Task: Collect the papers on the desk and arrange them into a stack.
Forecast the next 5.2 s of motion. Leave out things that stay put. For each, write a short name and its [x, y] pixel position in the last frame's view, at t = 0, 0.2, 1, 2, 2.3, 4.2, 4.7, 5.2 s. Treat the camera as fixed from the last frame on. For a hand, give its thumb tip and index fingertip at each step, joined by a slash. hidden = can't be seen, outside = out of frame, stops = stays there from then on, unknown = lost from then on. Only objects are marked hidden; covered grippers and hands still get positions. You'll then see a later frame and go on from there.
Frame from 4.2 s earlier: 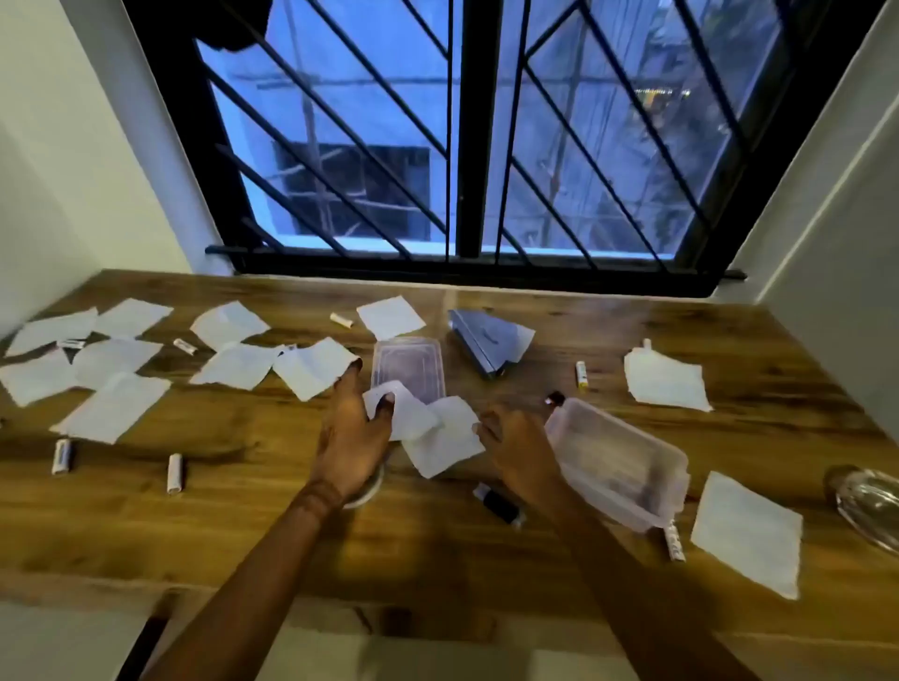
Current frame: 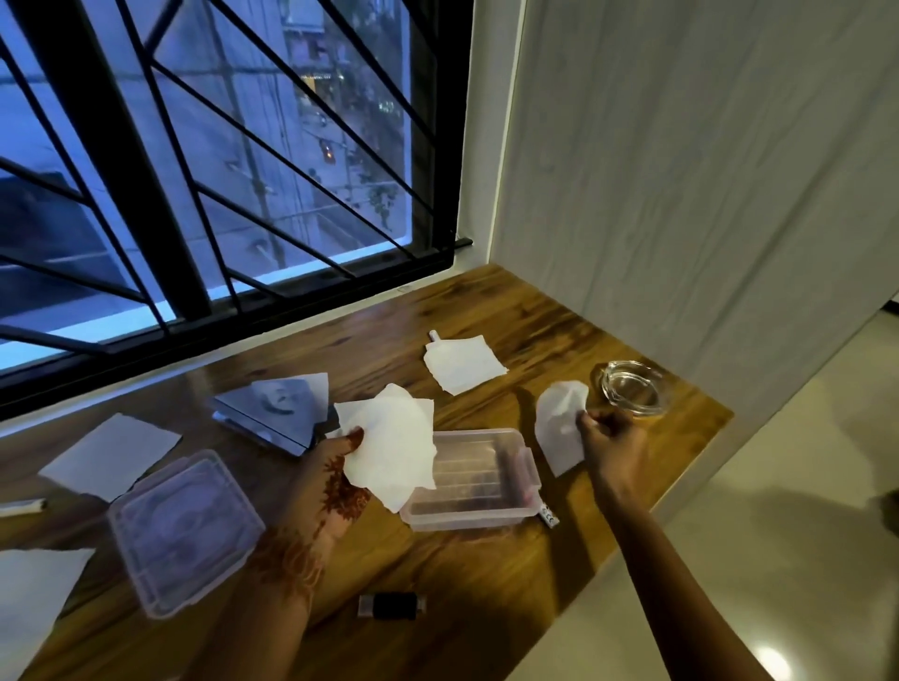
stack of white papers: [389, 442] [394, 442] [390, 408] [329, 409] [265, 410] [124, 557] [49, 602] outside
white paper sheet: [560, 424] [500, 391] hidden hidden hidden hidden hidden hidden
white paper sheet: [464, 362] [464, 362] [454, 360] [341, 341] hidden hidden hidden hidden
white paper sheet: [298, 396] [298, 396] [298, 396] [298, 396] [298, 396] [31, 510] hidden hidden
white paper sheet: [110, 455] [110, 455] [110, 455] [110, 455] [110, 455] [110, 455] [100, 459] [30, 450]
left hand: [374, 432]/[373, 443] [370, 432]/[378, 436] [353, 401]/[362, 409] [303, 395]/[316, 399] [217, 421]/[256, 415] [77, 526]/[114, 522] unknown
right hand: [579, 414]/[582, 412] [510, 387]/[511, 374] [469, 370]/[475, 366] [346, 362]/[343, 336] [234, 464]/[234, 437] [76, 505]/[83, 505] [148, 454]/[137, 463] [34, 466]/[45, 462]

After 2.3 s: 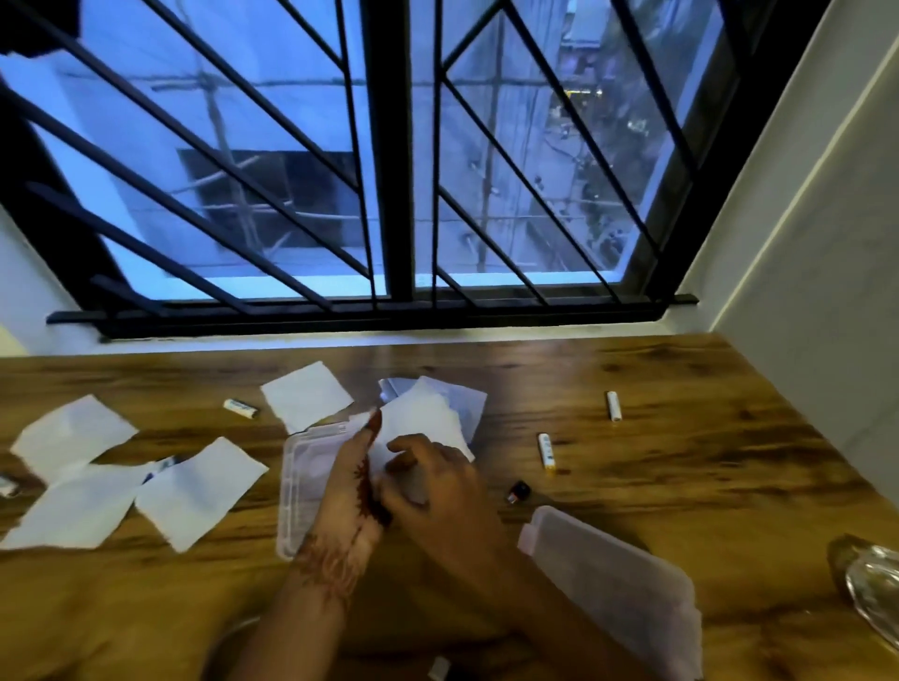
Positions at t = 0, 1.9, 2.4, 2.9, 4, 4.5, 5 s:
stack of white papers: [419, 425] [276, 498] [221, 509] [158, 522] outside outside outside
white paper sheet: [462, 403] [230, 439] hidden hidden hidden hidden hidden
white paper sheet: [306, 395] [306, 395] [295, 396] [256, 375] hidden hidden hidden
white paper sheet: [201, 491] [201, 491] [201, 491] [201, 491] [196, 488] [93, 541] hidden
left hand: [377, 417]/[409, 424] [257, 456]/[280, 464] unknown
right hand: [375, 470]/[385, 439] [259, 446]/[265, 445] [324, 409]/[315, 412] [253, 391]/[260, 390] [216, 497]/[209, 477] [18, 542]/[21, 543] outside

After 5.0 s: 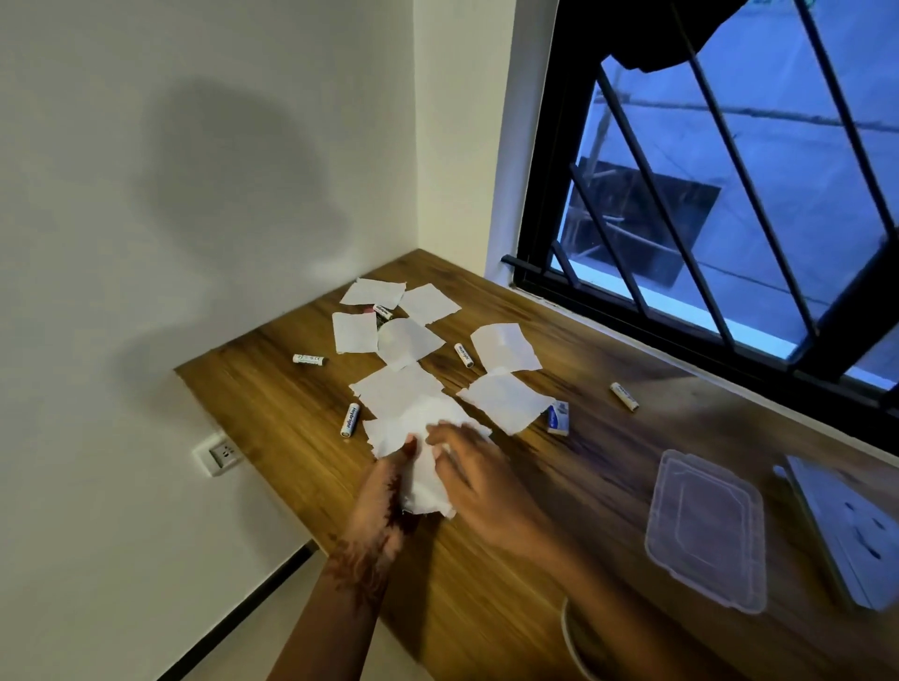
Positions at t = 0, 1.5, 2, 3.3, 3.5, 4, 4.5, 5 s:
stack of white papers: [421, 452] [396, 422] [384, 421] [302, 422] [290, 416] [273, 391] [287, 392] [285, 395]
white paper sheet: [407, 341] [407, 341] [407, 341] [407, 341] [407, 341] [407, 341] [403, 337] [375, 341]
left hand: [422, 432]/[420, 441] [384, 413]/[384, 412] [372, 414]/[370, 413] [289, 414]/[291, 411] [277, 404]/[281, 404] [240, 369]/[276, 376] [269, 383]/[274, 383] [264, 382]/[269, 387]
right hand: [433, 441]/[424, 418] [468, 366]/[471, 360] [493, 362]/[496, 366] [407, 402]/[404, 400] [392, 392]/[390, 392] [264, 379]/[268, 378] [380, 357]/[385, 348] [366, 345]/[366, 348]

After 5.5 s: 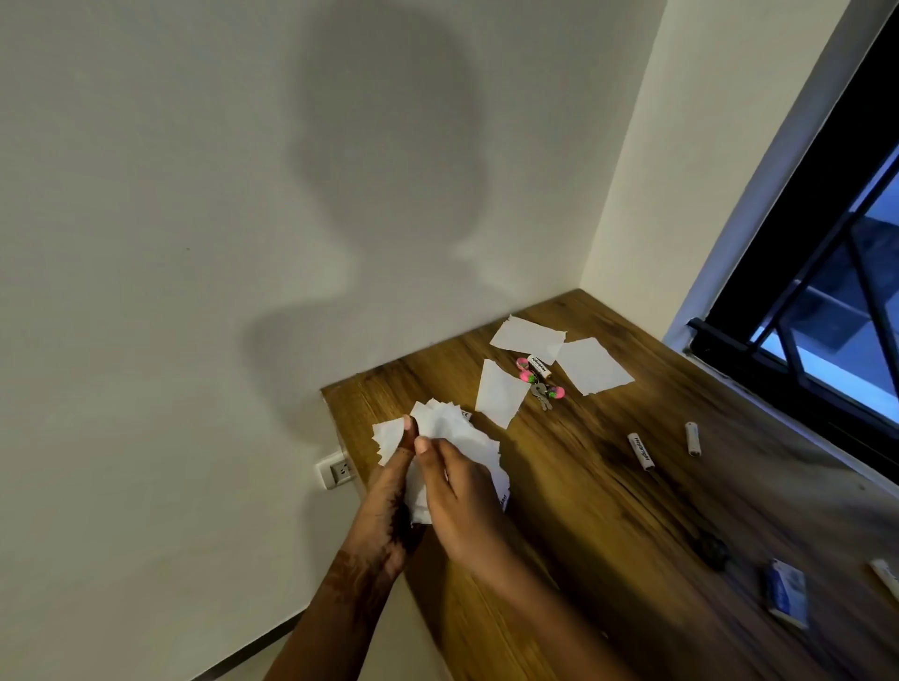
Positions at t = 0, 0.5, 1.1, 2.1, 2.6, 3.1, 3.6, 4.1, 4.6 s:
stack of white papers: [444, 456] [424, 458] [428, 460] [460, 442] [454, 441] [451, 425] [442, 425] [426, 426] [466, 430]
white paper sheet: [500, 393] [496, 389] [482, 359] hidden hidden hidden hidden hidden hidden
white paper sheet: [593, 365] [593, 365] [593, 365] [591, 361] [561, 366] hidden hidden hidden hidden
white paper sheet: [528, 338] [528, 338] [528, 338] [528, 338] [528, 338] [528, 338] [524, 335] [492, 330] hidden
left hand: [419, 426]/[442, 430] [411, 436]/[407, 445] [409, 445]/[410, 447] [434, 421]/[439, 417] [432, 420]/[435, 414] [434, 397]/[446, 402] [423, 408]/[425, 400] [403, 408]/[410, 399] [417, 397]/[465, 400]
right hand: [419, 441]/[405, 437] [494, 420]/[498, 404] [502, 347]/[501, 351] [575, 389]/[584, 379] [564, 372]/[560, 371] [443, 438]/[435, 426] [507, 350]/[519, 327] [503, 332]/[503, 333] [428, 424]/[429, 407]

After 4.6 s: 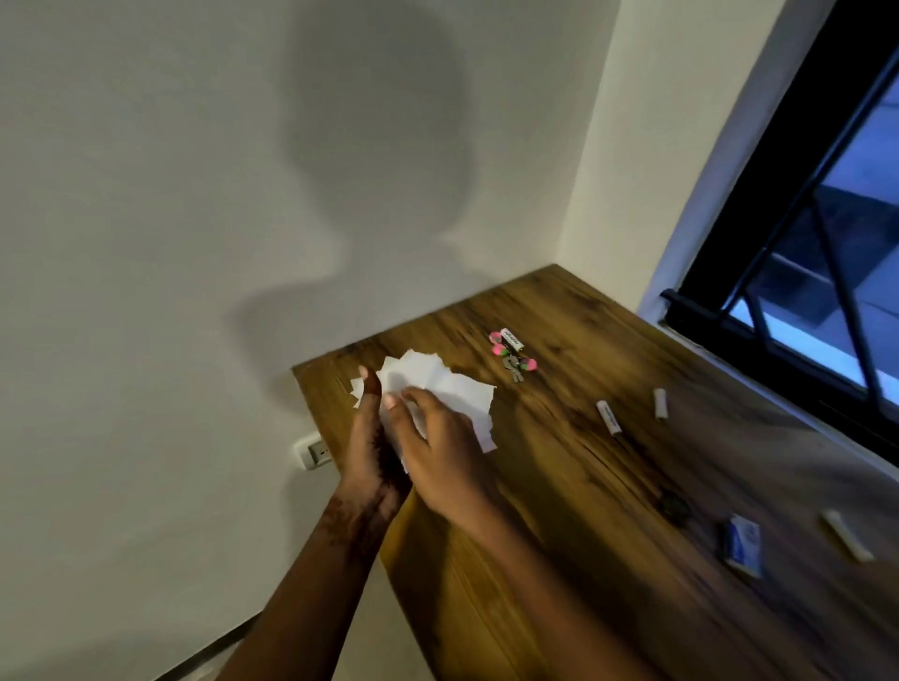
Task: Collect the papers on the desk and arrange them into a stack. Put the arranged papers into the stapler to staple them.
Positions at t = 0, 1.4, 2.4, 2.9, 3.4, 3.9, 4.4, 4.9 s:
stack of white papers: [428, 400] outside outside hidden hidden hidden hidden hidden
left hand: [378, 368]/[428, 371] outside outside unknown
right hand: [387, 394]/[393, 379] outside unknown

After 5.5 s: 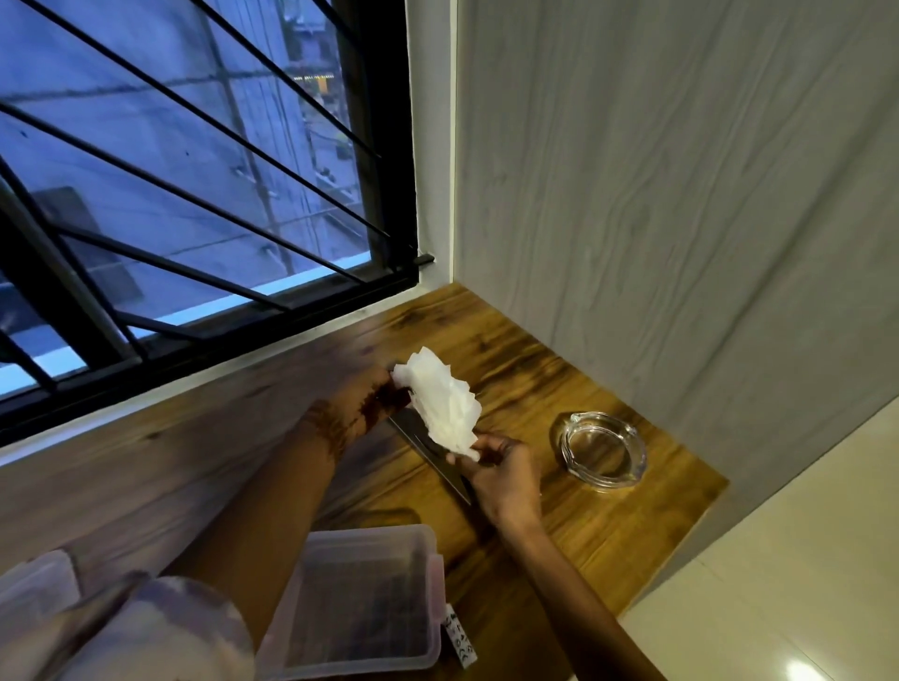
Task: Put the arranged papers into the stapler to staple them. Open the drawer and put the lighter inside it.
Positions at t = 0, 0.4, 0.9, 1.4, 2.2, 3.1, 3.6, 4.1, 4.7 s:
stack of white papers: [440, 402] [440, 423] [450, 438] [456, 412] [492, 295] [487, 288] [496, 300] stops
metal smiley napkin holder: [433, 449] [422, 441] [421, 444] [427, 405] [466, 283] [469, 292] [474, 300] stops
left hand: [397, 380]/[404, 387] [394, 395]/[403, 384] [391, 450]/[402, 446] [428, 435]/[447, 412] [490, 311]/[500, 300] [469, 319]/[480, 299] unknown
right hand: [450, 448]/[464, 430] [466, 455]/[464, 438] [446, 486]/[471, 445] [452, 445]/[463, 413] [487, 319]/[493, 294] [467, 315]/[487, 280] unknown

